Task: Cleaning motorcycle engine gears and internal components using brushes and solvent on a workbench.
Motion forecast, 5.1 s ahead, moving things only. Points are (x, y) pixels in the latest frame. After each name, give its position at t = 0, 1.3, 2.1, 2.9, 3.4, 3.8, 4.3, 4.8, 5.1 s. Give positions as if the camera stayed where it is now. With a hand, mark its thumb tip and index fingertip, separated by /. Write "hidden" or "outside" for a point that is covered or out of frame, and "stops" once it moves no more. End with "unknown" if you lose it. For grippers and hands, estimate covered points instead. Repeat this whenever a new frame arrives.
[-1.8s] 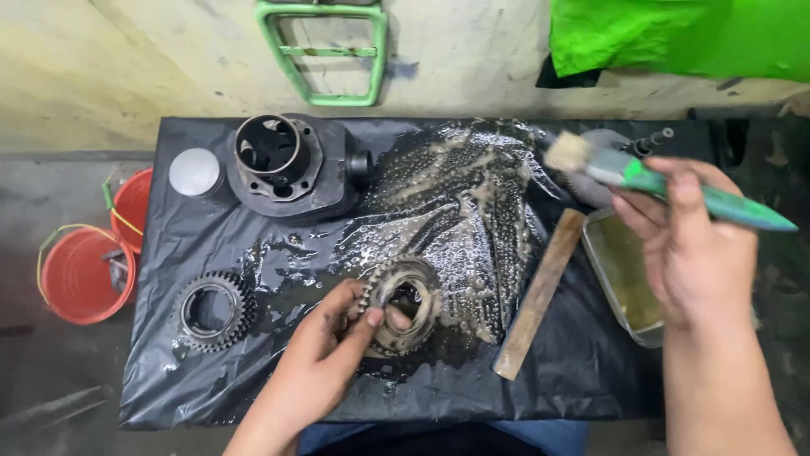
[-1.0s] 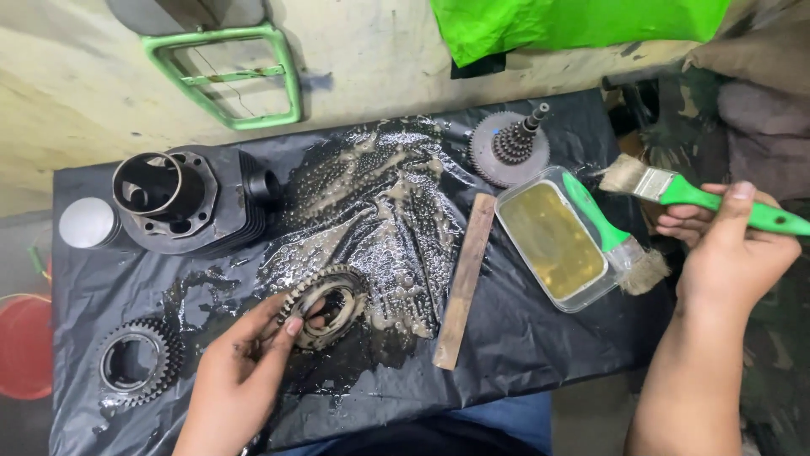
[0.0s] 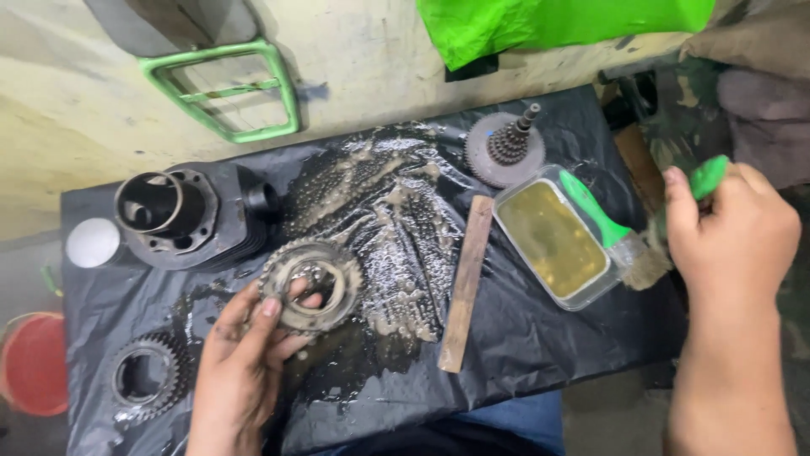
large metal ring gear: (311, 286) (332, 313) (317, 297) (315, 299) (333, 295) (335, 322) (327, 294) (292, 285) (292, 282)
narrow green paintbrush: (690, 193) (590, 184) (604, 196) stops
wide green paintbrush: (610, 232) (610, 232) (609, 232) (686, 212) (563, 280) (397, 329) (420, 295) (408, 325) (421, 345)
left hand: (274, 307)/(268, 284) (295, 314)/(298, 294) (283, 308)/(281, 288) (281, 309)/(282, 285) (308, 315)/(315, 280) (328, 338)/(325, 297) (313, 327)/(301, 290) (279, 322)/(266, 285) (271, 319)/(258, 287)
right hand: (674, 174)/(717, 217) (593, 179)/(602, 181) (600, 224)/(611, 214) (669, 214)/(695, 227) (546, 314)/(529, 267) (391, 323)/(368, 292) (415, 299)/(410, 255) (409, 326)/(401, 295) (424, 355)/(415, 316)

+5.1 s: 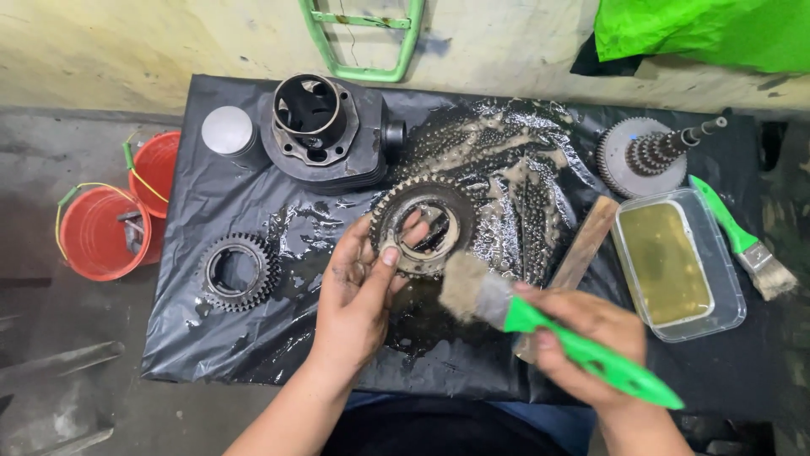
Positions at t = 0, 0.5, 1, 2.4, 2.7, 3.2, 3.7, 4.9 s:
large metal ring gear: (423, 225) (431, 226) (441, 237) (501, 249) (498, 246) (498, 247) (500, 240) (458, 237)
wide green paintbrush: (544, 327) (517, 326) (546, 308) (794, 318) (789, 311) (755, 284) outside (544, 276)
left hand: (394, 255)/(387, 220) (403, 251)/(394, 217) (416, 267)/(408, 227) (496, 263)/(497, 241) (491, 263)/(504, 231) (494, 262)/(516, 215) (494, 239)/(514, 206) (438, 195)/(494, 196)
right hand: (538, 337)/(538, 296) (514, 334)/(509, 296) (537, 305)/(527, 275) outside (807, 305)/(807, 302) (747, 272)/(755, 273) outside (557, 294)/(551, 269)

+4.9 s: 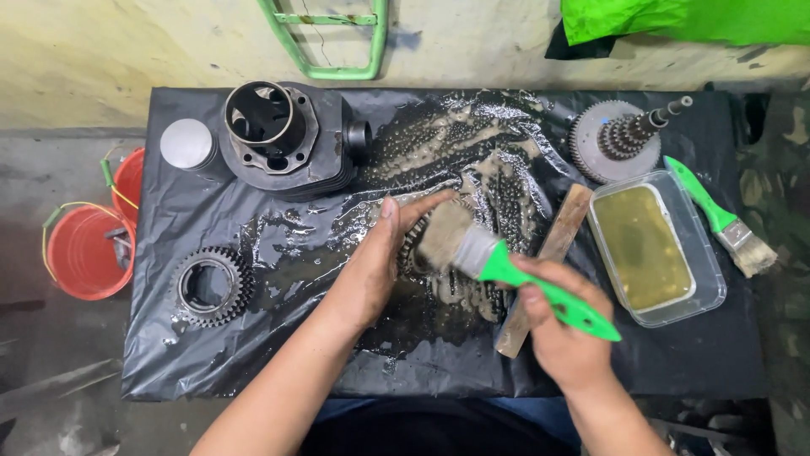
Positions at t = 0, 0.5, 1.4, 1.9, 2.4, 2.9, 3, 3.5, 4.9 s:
large metal ring gear: (415, 241) (443, 231) (437, 235) (443, 248) (451, 261) (466, 257) (464, 242) (425, 255) (438, 224)
wide green paintbrush: (513, 272) (505, 304) (545, 265) (719, 252) (734, 257) (739, 258) (728, 256) (543, 277) (550, 261)
left hand: (386, 201)/(454, 196) (434, 225)/(451, 195) (428, 242)/(448, 197) (442, 263)/(468, 230) (446, 276)/(495, 252) (451, 265)/(455, 237) (447, 258)/(453, 229) (428, 263)/(450, 225) (423, 253)/(426, 218)
right hand: (525, 290)/(519, 265) (499, 312)/(489, 297) (538, 280)/(537, 267) (748, 247)/(738, 247) (753, 238)/(746, 247) outside/(777, 258) outside/(771, 257) (560, 293)/(551, 270) (567, 269)/(555, 263)

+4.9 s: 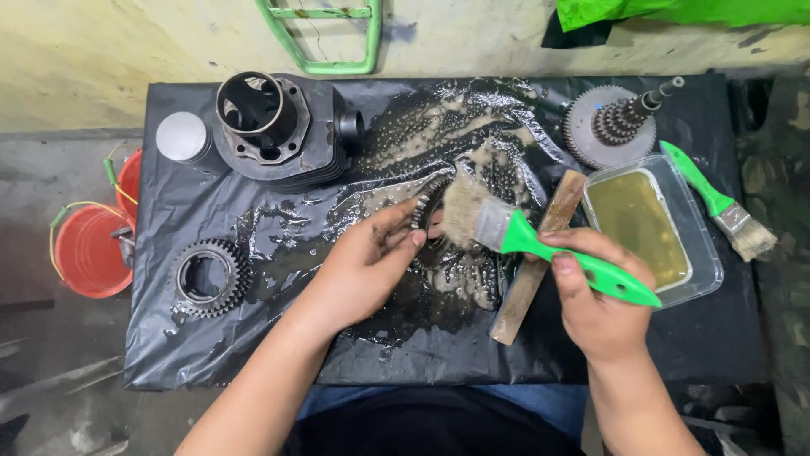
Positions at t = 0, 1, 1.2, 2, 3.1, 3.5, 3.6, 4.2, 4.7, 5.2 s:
large metal ring gear: (430, 210) (434, 221) (436, 223) (427, 215) (430, 214) (420, 217) (411, 218) (408, 187) (431, 214) (421, 203)
wide green paintbrush: (542, 244) (543, 247) (614, 239) (640, 201) (738, 229) (572, 243) (533, 253) (531, 250) (546, 222) (574, 221)
left hand: (415, 239)/(419, 204) (418, 246)/(415, 204) (413, 244)/(415, 208) (414, 243)/(417, 200) (417, 235)/(420, 191) (397, 231)/(401, 197) (394, 230)/(398, 199) (373, 211)/(365, 188) (401, 229)/(396, 204) (384, 221)/(385, 195)
right hand: (558, 251)/(547, 246) (548, 250)/(546, 240) (634, 248)/(630, 230) (661, 201)/(648, 194) outside/(776, 232) (609, 254)/(594, 238) (561, 265)/(550, 248) (560, 261)/(550, 249) (579, 231)/(566, 219) (617, 214)/(598, 213)

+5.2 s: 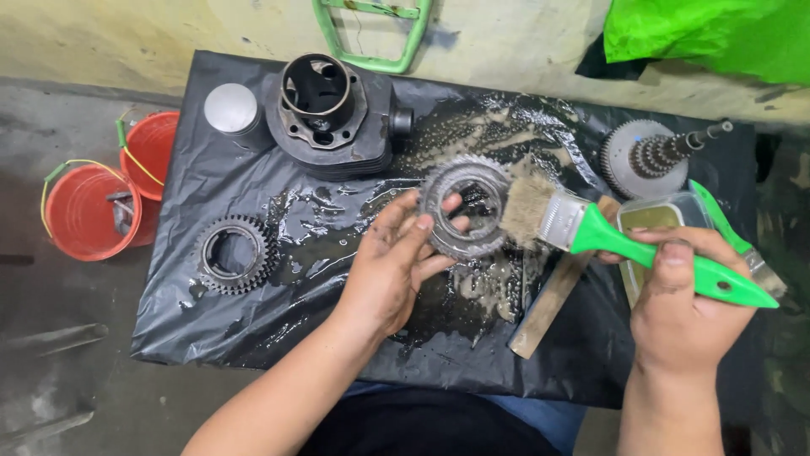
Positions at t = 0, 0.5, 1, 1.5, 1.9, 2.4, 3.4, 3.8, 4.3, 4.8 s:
large metal ring gear: (468, 208) (490, 254) (480, 215) (475, 215) (483, 235) (494, 267) (461, 239) (462, 231) (467, 231) (488, 243)
wide green paintbrush: (623, 244) (584, 253) (641, 239) (684, 240) (615, 228) (544, 241) (749, 269) (744, 316) (739, 364) (727, 347)
left hand: (430, 221)/(431, 195) (464, 253)/(473, 218) (445, 238)/(445, 206) (432, 228)/(432, 201) (461, 249)/(465, 221) (482, 278)/(489, 251) (448, 240)/(463, 212) (458, 238)/(467, 208) (455, 260)/(470, 207) (476, 270)/(487, 218)
right hand: (672, 243)/(644, 240) (631, 259)/(608, 250) (693, 246)/(668, 235) (754, 276)/(739, 251) (616, 253)/(613, 249) (514, 279)/(548, 256) (785, 337)/(770, 293) unknown

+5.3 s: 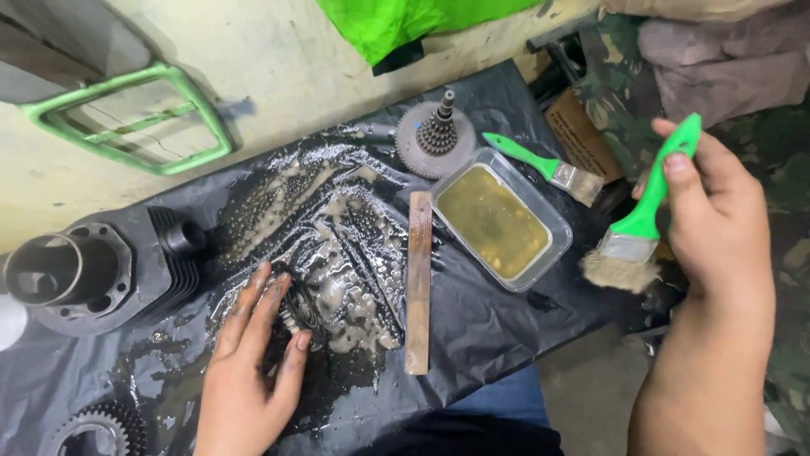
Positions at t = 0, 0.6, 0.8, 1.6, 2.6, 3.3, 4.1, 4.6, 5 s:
large metal ring gear: (296, 308) (292, 307) (291, 309) (286, 321) (290, 322) (288, 315) (290, 285) (301, 270) (304, 277)
wide green paintbrush: (643, 213) (539, 185) stops
wooden wire brush: (419, 282) (419, 282) (419, 282) (427, 276) (429, 242) (327, 286) (321, 263) (332, 274) (331, 293)
left hand: (303, 340)/(284, 280) (298, 340)/(278, 280) (300, 340)/(280, 279) (321, 355)/(281, 277) (321, 349)/(280, 272) (326, 346)/(285, 283) (326, 311)/(282, 255) (342, 307)/(296, 256) (343, 305)/(298, 263)
right hand: (669, 153)/(654, 126) (517, 141)/(508, 135) (536, 138)/(522, 137) (400, 285)/(422, 240) (432, 280)/(446, 253) (320, 306)/(330, 277) (289, 212)/(301, 245) (302, 234)/(331, 231) (310, 244)/(331, 239)

